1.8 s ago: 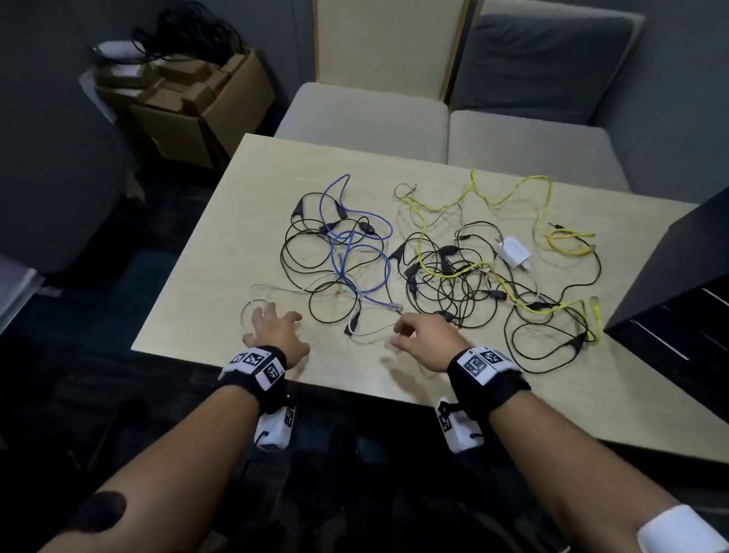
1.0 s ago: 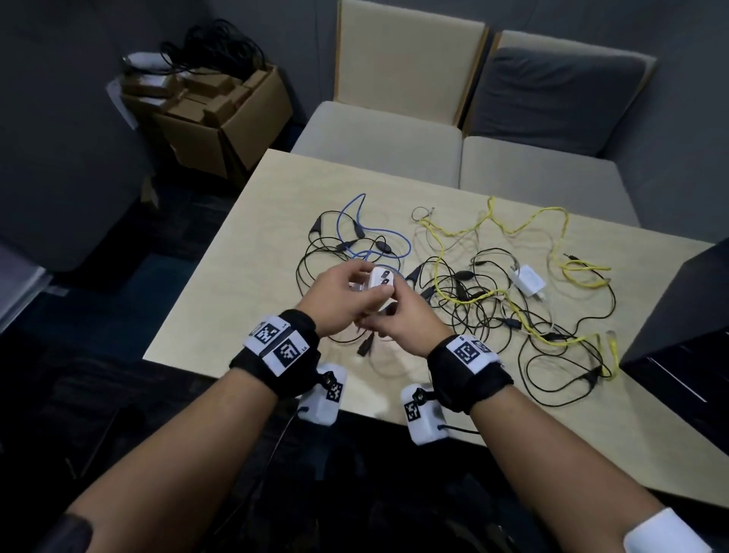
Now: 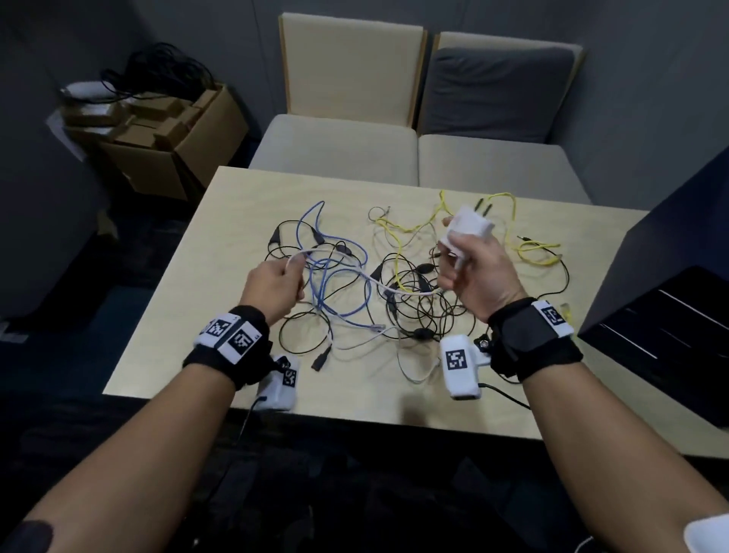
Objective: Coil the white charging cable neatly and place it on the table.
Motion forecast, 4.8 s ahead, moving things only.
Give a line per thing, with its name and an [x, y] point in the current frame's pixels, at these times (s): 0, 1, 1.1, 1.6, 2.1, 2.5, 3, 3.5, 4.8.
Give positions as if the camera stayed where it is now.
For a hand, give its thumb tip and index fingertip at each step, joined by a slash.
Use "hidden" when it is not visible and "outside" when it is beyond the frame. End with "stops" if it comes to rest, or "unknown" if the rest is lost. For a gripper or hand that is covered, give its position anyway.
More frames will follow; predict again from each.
white charging cable with plug adapter: [465, 231] [522, 222] [559, 214] [554, 276] [515, 268] [478, 264] [500, 261] [472, 265] [459, 264]
left hand: [300, 255]/[300, 287] [419, 296]/[404, 275] [414, 292]/[416, 298] [429, 260]/[429, 268] [511, 253]/[506, 223] [476, 256]/[484, 249] [517, 276]/[519, 267] [481, 248]/[481, 267] [454, 197]/[477, 183]
right hand: [446, 237]/[445, 229] [519, 217]/[505, 208] [566, 206]/[540, 198] [531, 280]/[544, 271] [510, 288]/[504, 245] [525, 280]/[539, 284] [498, 261]/[512, 267] [504, 261]/[523, 270] [527, 252]/[528, 266]

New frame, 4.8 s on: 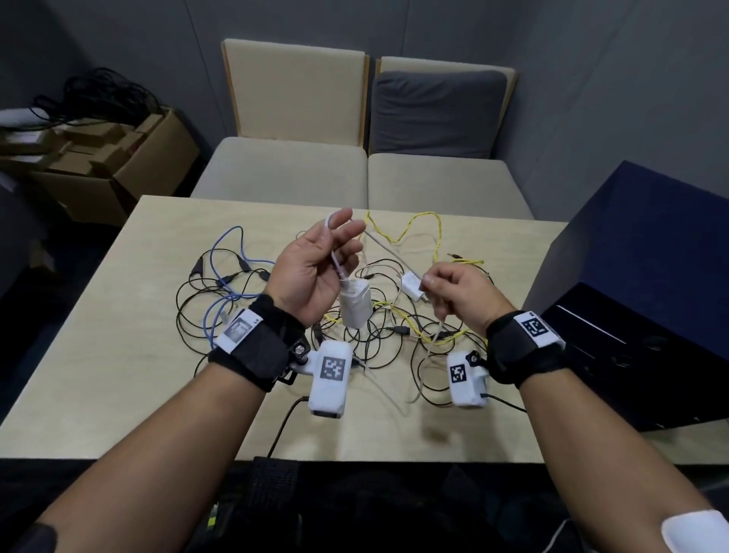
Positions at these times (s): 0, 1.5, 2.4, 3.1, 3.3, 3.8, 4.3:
white charging cable with plug adapter: [354, 293] [380, 310] [349, 285] [354, 315] [368, 291] [356, 279] [344, 264]
left hand: [331, 229]/[351, 215] [385, 260]/[406, 265] [354, 246]/[346, 216] [382, 278]/[391, 291] [362, 242]/[372, 248] [348, 229]/[353, 209] [350, 247]/[343, 221]
right hand: [422, 278]/[422, 292] [419, 227]/[431, 245] [387, 299]/[389, 305] [394, 265]/[407, 265] [402, 249]/[405, 261] [371, 301]/[367, 291] [371, 298]/[381, 308]

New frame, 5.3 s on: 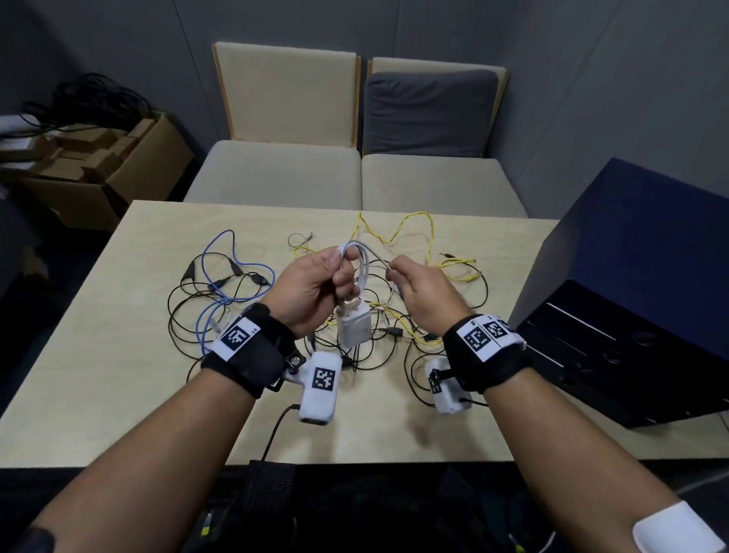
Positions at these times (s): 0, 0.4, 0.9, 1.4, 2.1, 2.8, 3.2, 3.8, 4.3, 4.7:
white charging cable with plug adapter: [354, 296] [342, 289] [348, 280] [364, 296] [364, 302] [358, 291] [355, 290] [361, 288] [362, 297] [366, 302]
left hand: [342, 252]/[358, 257] [325, 246]/[334, 234] [347, 276]/[357, 264] [369, 277]/[375, 300] [340, 247]/[355, 263] [327, 242]/[350, 245] [326, 240]/[348, 243] [366, 255]/[373, 253] [352, 253]/[359, 265] [356, 257]/[361, 269]
right hand: [390, 272]/[391, 278] [367, 310]/[378, 319] [364, 313]/[372, 320] [376, 274]/[385, 277] [376, 292]/[377, 279] [365, 299]/[360, 288] [369, 287]/[366, 286] [372, 281]/[377, 292] [388, 261]/[396, 279] [385, 273]/[379, 270]

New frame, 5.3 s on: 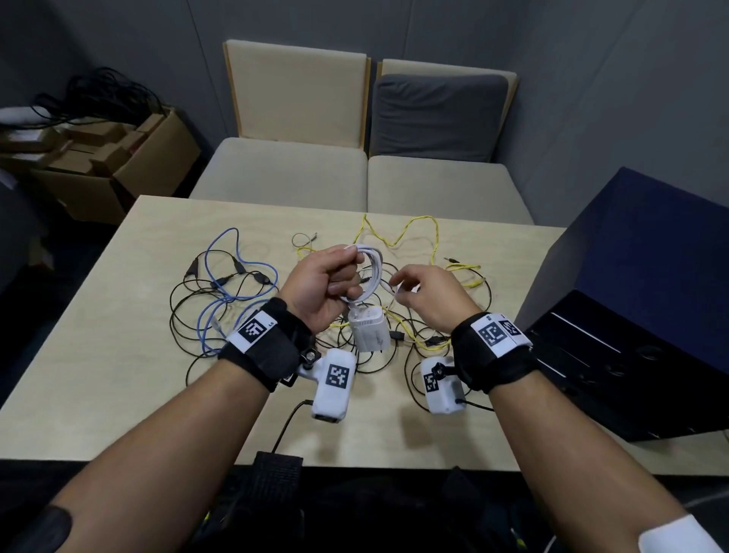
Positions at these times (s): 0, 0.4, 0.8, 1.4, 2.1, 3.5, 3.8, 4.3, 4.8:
white charging cable with plug adapter: [367, 296] [375, 298] [372, 300] [373, 290] [365, 295] [373, 297] [376, 289] [385, 298] [378, 302]
left hand: [354, 249]/[359, 260] [368, 254]/[376, 266] [367, 258]/[376, 269] [364, 250]/[377, 258] [358, 252]/[364, 260] [364, 260]/[369, 256] [367, 251]/[371, 250] [376, 257]/[382, 258] [369, 261]/[376, 261]
right hand: [399, 291]/[390, 283] [380, 279]/[371, 271] [377, 268]/[366, 264] [375, 259]/[377, 262] [357, 292]/[362, 270] [413, 265]/[408, 272] [401, 242]/[387, 270] [407, 242]/[402, 260] [383, 272]/[388, 263]

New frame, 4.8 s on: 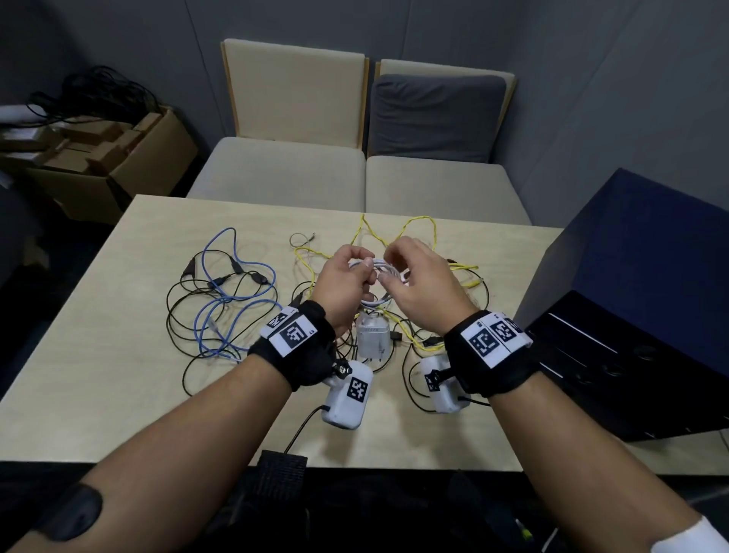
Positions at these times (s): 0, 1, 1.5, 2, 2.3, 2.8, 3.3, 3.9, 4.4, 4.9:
white charging cable with plug adapter: [376, 302] [373, 288] [376, 293] [371, 295] [370, 295] [372, 288] [374, 289] [370, 295] [381, 304] [388, 289]
left hand: [366, 262]/[373, 261] [359, 249]/[366, 247] [364, 254]/[371, 253] [359, 253]/[366, 250] [360, 255]/[367, 252] [360, 253]/[366, 248] [359, 257]/[366, 251] [358, 247]/[360, 248] [373, 259]/[371, 263] [379, 262]/[377, 263]
right hand: [380, 272]/[385, 264] [397, 246]/[397, 251] [396, 260]/[391, 252] [372, 279]/[390, 265] [375, 278]/[387, 272] [376, 272]/[386, 269] [386, 288]/[393, 287] [432, 316]/[438, 317] [386, 308]/[378, 296] [399, 272]/[403, 268]

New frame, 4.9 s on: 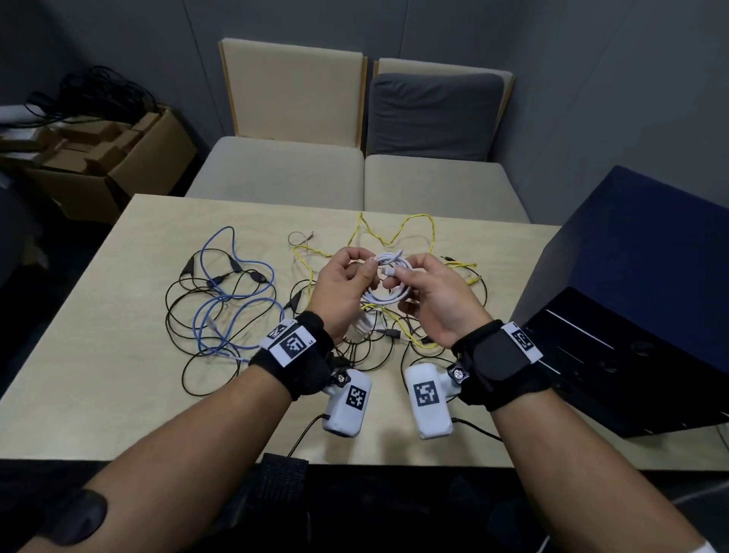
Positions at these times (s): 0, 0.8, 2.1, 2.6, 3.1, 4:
white charging cable with plug adapter: [385, 286] [388, 291] [369, 291] [373, 290] [387, 285] [441, 343]
left hand: [377, 259]/[374, 261] [386, 257]/[384, 268] [361, 251]/[337, 250] [365, 250]/[347, 250] [377, 248]/[370, 258] [430, 311]/[445, 316]
right hand: [396, 269]/[400, 265] [396, 258]/[403, 264] [384, 291]/[392, 296] [384, 311]/[401, 310] [381, 302]/[399, 295] [455, 342]/[468, 336]

